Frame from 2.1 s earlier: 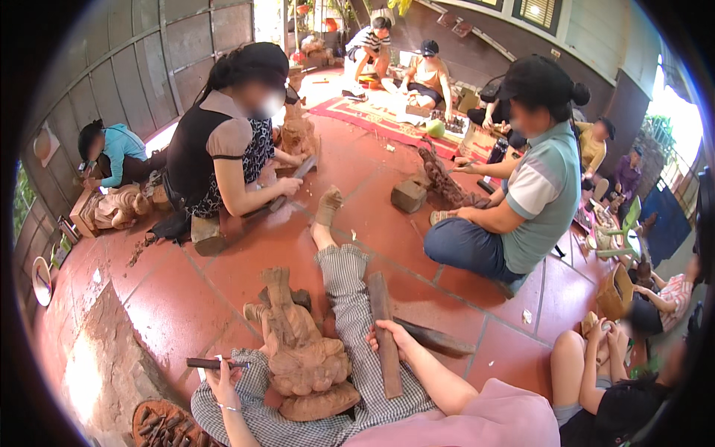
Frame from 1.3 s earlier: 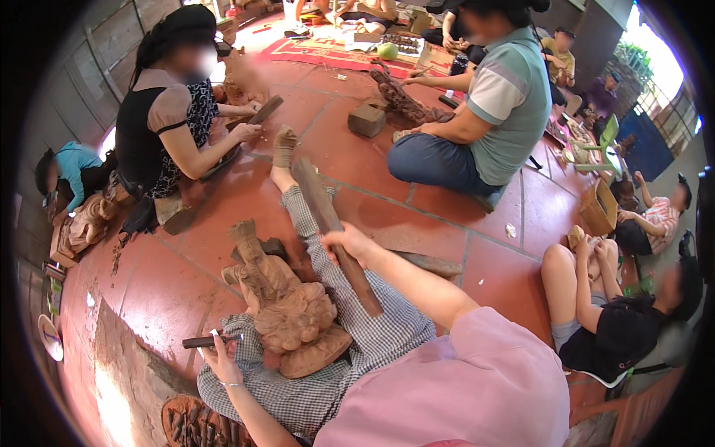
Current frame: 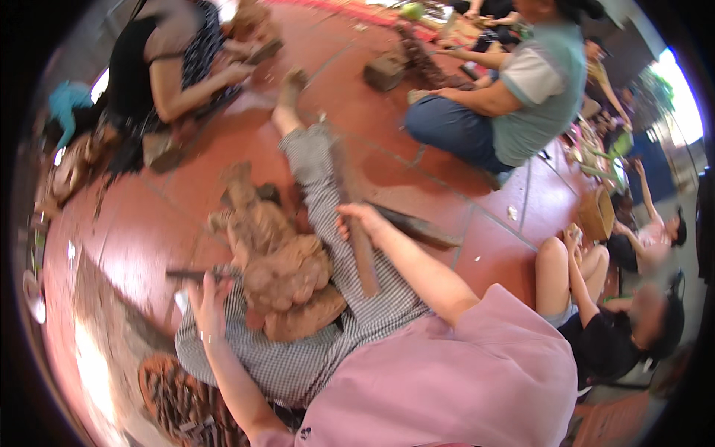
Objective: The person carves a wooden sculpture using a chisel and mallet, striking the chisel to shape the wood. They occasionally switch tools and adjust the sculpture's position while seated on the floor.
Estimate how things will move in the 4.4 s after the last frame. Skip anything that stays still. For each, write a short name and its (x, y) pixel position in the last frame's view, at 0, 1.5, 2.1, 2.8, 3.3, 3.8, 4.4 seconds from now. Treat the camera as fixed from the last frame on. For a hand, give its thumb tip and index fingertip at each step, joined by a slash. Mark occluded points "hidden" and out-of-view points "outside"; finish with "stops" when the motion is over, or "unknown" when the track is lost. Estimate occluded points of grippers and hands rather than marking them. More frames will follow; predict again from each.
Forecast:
dark-handled chisel: (199, 274) (234, 258) (232, 259) (233, 260) (222, 272) stops
long wooden bar mallet: (354, 218) (268, 155) (256, 146) (255, 158) (254, 168) (247, 142) (244, 171)
left hand: (208, 274)/(205, 265) (246, 280)/(238, 252) (245, 277)/(234, 247) (246, 280)/(237, 251) (238, 283)/(230, 260) (240, 283)/(236, 270) (244, 285)/(238, 269)
right hand: (341, 206)/(341, 218) (283, 187)/(274, 167) (295, 174)/(267, 151) (297, 180)/(260, 164) (294, 183)/(261, 168) (283, 181)/(275, 161) (281, 179)/(240, 168)

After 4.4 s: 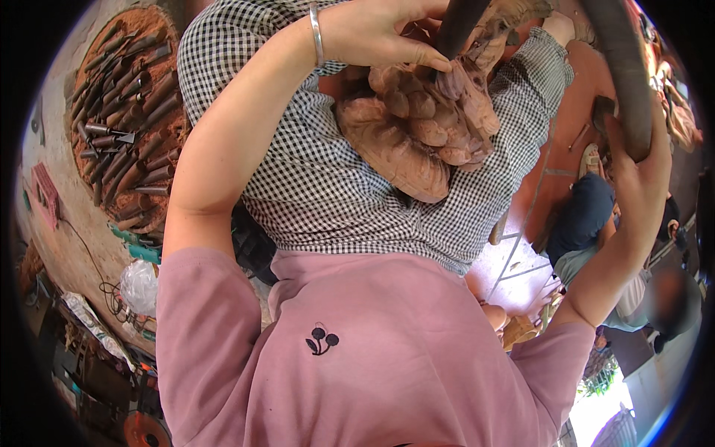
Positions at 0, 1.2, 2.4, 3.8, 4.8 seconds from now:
dark-handled chisel: (458, 27) (476, 40) (501, 65) (501, 58) (502, 57)
long wooden bar mallet: (626, 76) (645, 101) (595, 104) (616, 113) (611, 124)
left hand: (447, 67)/(463, 47) (467, 73)/(483, 40) (469, 87)/(495, 52) (475, 86)/(494, 51) (476, 80)/(483, 52)
right hand: (624, 130)/(632, 77) (611, 146)/(626, 115) (595, 157)/(612, 122) (597, 158)/(616, 124) (570, 168)/(588, 147)

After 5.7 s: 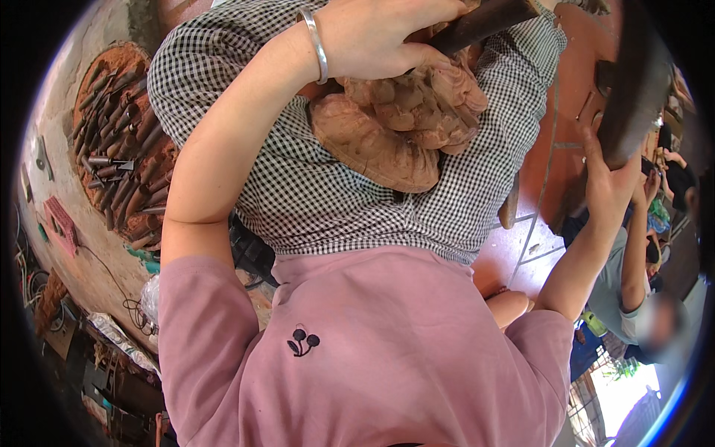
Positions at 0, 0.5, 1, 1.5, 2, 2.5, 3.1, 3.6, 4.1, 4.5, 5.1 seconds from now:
dark-handled chisel: (475, 27) (472, 30) (464, 26) (469, 28) (473, 29) (472, 30) (470, 35) (468, 30) (469, 32) (470, 30) (457, 31)
long wooden bar mallet: (633, 89) (610, 80) (600, 90) (615, 88) (617, 88) (639, 95) (594, 85) (596, 88) (630, 91) (596, 87) (598, 93)
right hand: (589, 133)/(608, 104) (592, 128)/(606, 100) (572, 138)/(588, 107) (582, 137)/(600, 109) (594, 134)/(611, 103) (597, 129)/(614, 92) (579, 137)/(593, 96) (573, 136)/(590, 103) (592, 134)/(612, 96) (598, 136)/(610, 87) (576, 133)/(592, 100)

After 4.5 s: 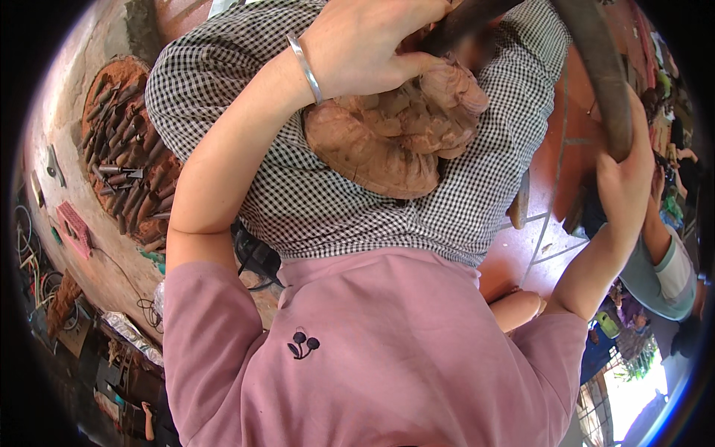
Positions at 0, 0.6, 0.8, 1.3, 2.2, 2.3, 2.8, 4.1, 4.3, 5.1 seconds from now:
dark-handled chisel: (460, 25) (446, 27) (452, 29) (470, 35) (451, 49) (448, 47) (451, 52) (434, 48) (432, 45) (436, 42)
long wooden bar mallet: (603, 80) (606, 87) (609, 89) (608, 89) (591, 109) (593, 109) (605, 109) (591, 108) (598, 107) (614, 120)
left hand: (431, 59)/(434, 22) (439, 60)/(443, 16) (433, 60)/(431, 28) (438, 61)/(444, 30) (447, 66)/(469, 25) (445, 65)/(467, 24) (444, 71)/(461, 34) (444, 62)/(474, 11) (438, 63)/(470, 18) (438, 60)/(457, 19)
right hand: (608, 134)/(618, 80) (584, 131)/(600, 95) (584, 130)/(602, 96) (586, 126)/(605, 92) (566, 136)/(584, 108) (567, 135)/(586, 107) (577, 121)/(598, 100) (563, 130)/(579, 107) (567, 125)/(582, 111) (582, 118)/(599, 104)

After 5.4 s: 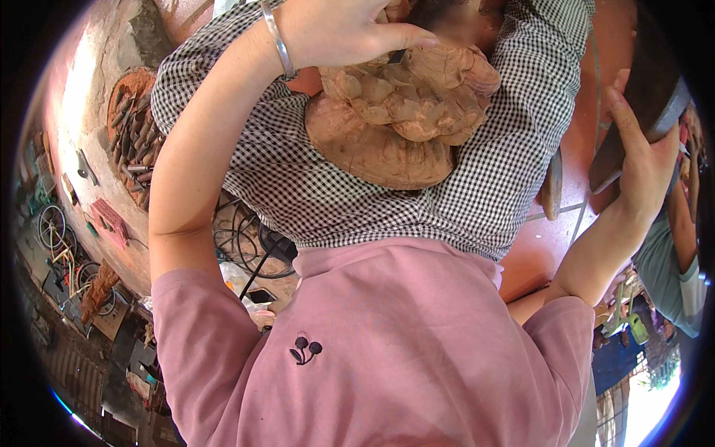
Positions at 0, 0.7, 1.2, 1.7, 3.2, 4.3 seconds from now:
dark-handled chisel: (427, 13) (438, 12) outside outside (119, 123) hidden
long wooden bar mallet: (646, 95) (637, 65) (568, 106) (564, 84) (547, 123) hidden
left hand: (430, 38)/outside (428, 41)/(428, 3) outside outside (122, 113)/(124, 110) (138, 212)/(138, 223)
right hand: (608, 91)/(626, 76) (612, 97)/(626, 53) (545, 125)/(555, 118) (543, 101)/(551, 90) (537, 129)/(550, 127) (498, 153)/(508, 152)

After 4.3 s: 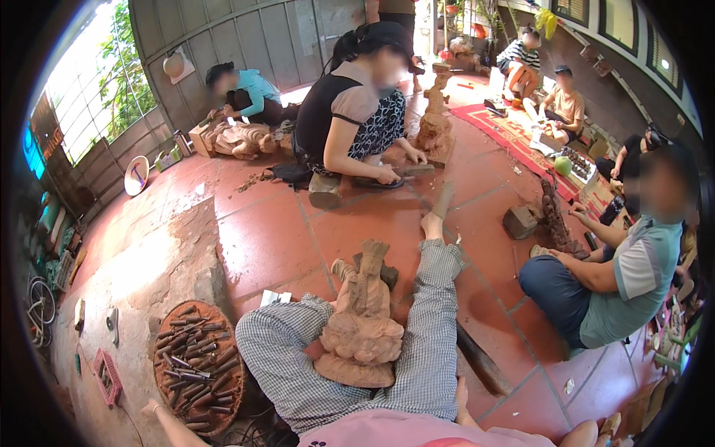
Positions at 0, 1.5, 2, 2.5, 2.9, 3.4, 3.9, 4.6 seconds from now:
left hand: (150, 399)/(144, 406) (254, 314)/(252, 306) (238, 316)/(243, 318) (252, 321)/(243, 317) (324, 379)/(317, 365) (341, 384)/(319, 369) (356, 383)/(335, 363) (353, 387)/(336, 363)
right hand: (448, 383)/(456, 379) (443, 312)/(448, 322) (424, 322)/(430, 329) (424, 319)/(430, 326) (445, 319)/(447, 323) (478, 328)/(470, 330) (528, 258)/(519, 261) (380, 281)/(366, 264)

